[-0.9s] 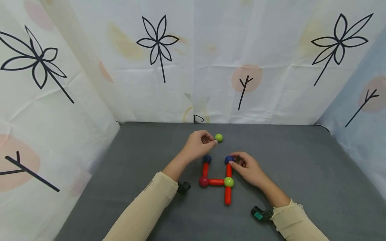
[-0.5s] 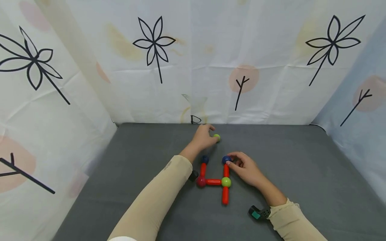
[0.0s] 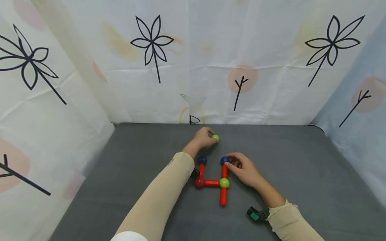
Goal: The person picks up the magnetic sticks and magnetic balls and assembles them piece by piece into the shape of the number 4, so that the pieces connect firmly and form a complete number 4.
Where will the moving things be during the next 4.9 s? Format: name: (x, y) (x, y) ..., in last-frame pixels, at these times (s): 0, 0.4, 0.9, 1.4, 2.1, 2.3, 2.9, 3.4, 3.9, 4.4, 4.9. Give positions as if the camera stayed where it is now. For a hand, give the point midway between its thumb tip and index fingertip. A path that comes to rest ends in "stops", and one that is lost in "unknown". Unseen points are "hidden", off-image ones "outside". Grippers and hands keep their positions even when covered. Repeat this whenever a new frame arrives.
green magnetic ball: (215, 139) (214, 139) (208, 146) (211, 170) (215, 201) (215, 204) (218, 210) (222, 212) stops
left hand: (215, 138) (214, 139) (209, 147) (213, 172) (217, 204) (217, 208) (219, 215) (222, 216) (213, 191) (204, 185) (203, 185)
right hand: (225, 162) (225, 161) (225, 161) (225, 162) (225, 162) (225, 162) (225, 162) (225, 162) (226, 162) (226, 165) (217, 187)

